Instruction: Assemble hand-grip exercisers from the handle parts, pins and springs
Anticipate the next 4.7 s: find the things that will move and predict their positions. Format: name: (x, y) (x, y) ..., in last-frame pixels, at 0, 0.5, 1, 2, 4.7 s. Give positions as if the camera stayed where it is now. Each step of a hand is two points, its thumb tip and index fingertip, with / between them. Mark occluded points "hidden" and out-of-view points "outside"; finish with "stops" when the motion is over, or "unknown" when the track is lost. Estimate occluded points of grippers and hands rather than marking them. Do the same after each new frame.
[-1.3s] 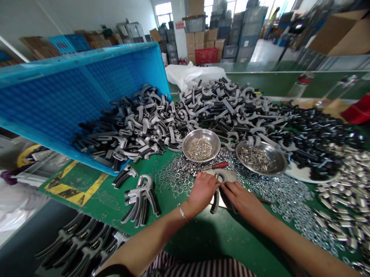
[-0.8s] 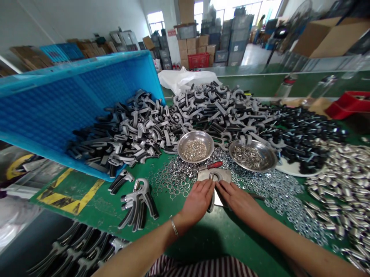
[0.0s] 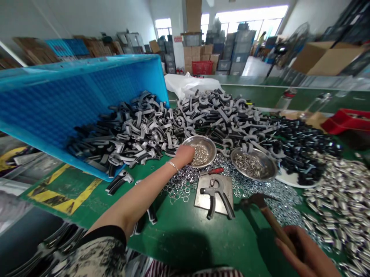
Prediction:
grey and black hand-grip exerciser: (219, 193) (219, 193) (219, 193) (220, 194) (143, 191)
wooden-handled claw hammer: (274, 225) (235, 202) (241, 196) (250, 202) (266, 216)
left hand: (193, 155)/(193, 156) (194, 150)/(196, 151) (204, 176)/(203, 175) (217, 177)/(216, 180) (142, 147)/(141, 142)
right hand: (273, 238)/(270, 236) (239, 206)/(241, 215) (240, 200)/(240, 207) (249, 202)/(244, 213) unknown

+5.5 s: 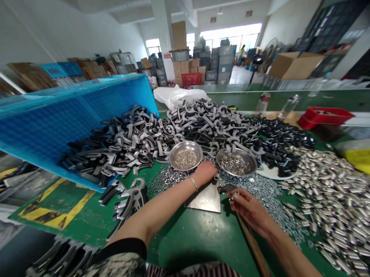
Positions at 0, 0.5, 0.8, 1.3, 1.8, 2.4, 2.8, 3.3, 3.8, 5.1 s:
short grey and black handle: hidden hidden hidden hidden (199, 199) (177, 215) (174, 219) (176, 221) (184, 214) (160, 214)
silver coil spring: (234, 198) (217, 210) (236, 213) (235, 210) (227, 211) (191, 227) (195, 222) (197, 224) (210, 215) (155, 208)
left hand: (214, 172)/(214, 174) (222, 181)/(222, 182) (226, 181)/(227, 183) (224, 190)/(226, 191) (216, 203)/(215, 204) (190, 215)/(191, 213) (192, 221)/(193, 216) (195, 228)/(195, 215) (187, 223)/(189, 210) (163, 205)/(166, 211)
right hand: (236, 195)/(233, 193) (222, 209)/(218, 209) (239, 208)/(237, 210) (240, 208)/(237, 206) (228, 209)/(227, 209) (197, 224)/(196, 225) (198, 220)/(198, 220) (202, 222)/(200, 222) (210, 216)/(210, 211) (176, 198)/(177, 201)

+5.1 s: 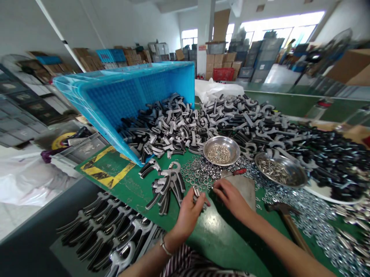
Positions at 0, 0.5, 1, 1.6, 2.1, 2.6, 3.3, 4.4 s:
short grey and black handle: (202, 200) (228, 194) (230, 198) (237, 194) (242, 190) (240, 196) (239, 200) hidden
silver coil spring: (197, 192) (225, 186) (229, 187) (234, 180) (237, 174) (237, 180) (244, 195) (234, 196)
black-knobbed adjusting screw: hidden hidden hidden hidden (275, 193) (258, 200) (249, 209) (239, 208)
left hand: (206, 192)/(206, 198) (232, 187)/(231, 187) (239, 189)/(237, 191) unknown
right hand: (215, 189)/(214, 192) (239, 195)/(234, 197) (247, 210)/(241, 195) (320, 187)/(321, 182) (281, 198)/(277, 194) (260, 206)/(256, 199) (249, 200)/(244, 226) (240, 208)/(238, 215)

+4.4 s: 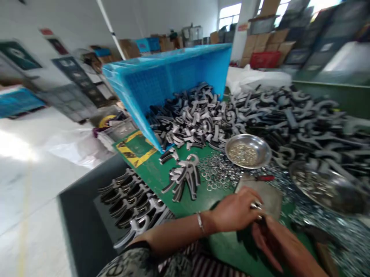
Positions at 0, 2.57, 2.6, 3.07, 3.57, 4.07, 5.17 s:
wooden-handled claw hammer: (327, 259) outside outside (314, 260) (333, 260) (319, 237) (297, 223)
short grey and black handle: hidden (263, 205) (263, 205) (261, 191) (257, 193) (259, 199) (252, 197)
silver coil spring: (256, 206) hidden hidden (269, 194) (265, 194) hidden (260, 195)
black-knobbed adjusting screw: (260, 221) hidden hidden (262, 204) (257, 204) (258, 205) (257, 208)
left hand: (271, 215)/(267, 211) (319, 192)/(315, 192) (322, 193)/(316, 192) (266, 183)/(265, 185) (266, 186)/(261, 187) (274, 197)/(268, 189) (264, 211)/(261, 183)
right hand: (262, 221)/(257, 227) outside outside (314, 262)/(302, 259) (330, 266)/(325, 266) (329, 246)/(316, 240) (306, 226)/(299, 216)

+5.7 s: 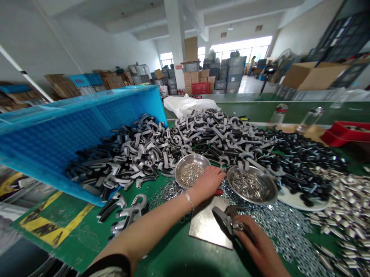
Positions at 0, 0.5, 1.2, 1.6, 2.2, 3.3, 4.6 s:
short grey and black handle: (224, 220) (235, 214) (209, 258) (211, 272) outside (210, 235) (215, 227)
hooked grey and black handle: hidden (224, 160) (191, 237) (197, 243) outside (203, 220) (208, 211)
silver coil spring: (238, 225) (252, 209) (212, 221) (213, 235) outside (215, 215) (215, 213)
left hand: (221, 182)/(224, 178) (221, 162)/(224, 165) (188, 228)/(196, 233) (197, 244)/(202, 245) unknown
right hand: (237, 230)/(235, 225) (253, 206)/(250, 211) (205, 231)/(210, 239) (205, 246)/(209, 256) outside (244, 182)/(241, 181) (217, 204)/(218, 208)

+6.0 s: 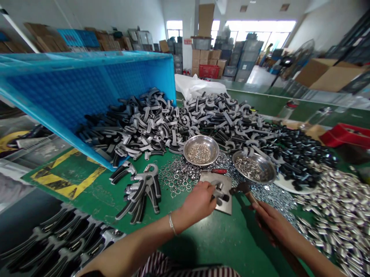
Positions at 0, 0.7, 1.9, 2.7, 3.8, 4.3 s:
wooden-handled claw hammer: (258, 209) (263, 216) stops
short grey and black handle: (216, 195) (209, 198) (211, 194) (210, 198) (211, 198) (213, 193)
hooked grey and black handle: (213, 187) (222, 199) (222, 203) (222, 200) (223, 200) (223, 203)
black-knobbed adjusting screw: (225, 199) hidden hidden (204, 188) hidden hidden
red-handled screwdriver: (218, 172) (218, 172) (231, 177) (233, 181) hidden (240, 185)
left hand: (215, 198)/(216, 188) (209, 185)/(213, 175) (217, 203)/(212, 188) (204, 169)/(205, 166) (217, 189)/(213, 190) (213, 198)/(218, 191)
right hand: (253, 204)/(250, 211) (225, 177)/(225, 177) (224, 180)/(223, 184) (232, 178)/(235, 179) (208, 151)/(206, 151) (225, 191)/(225, 194)

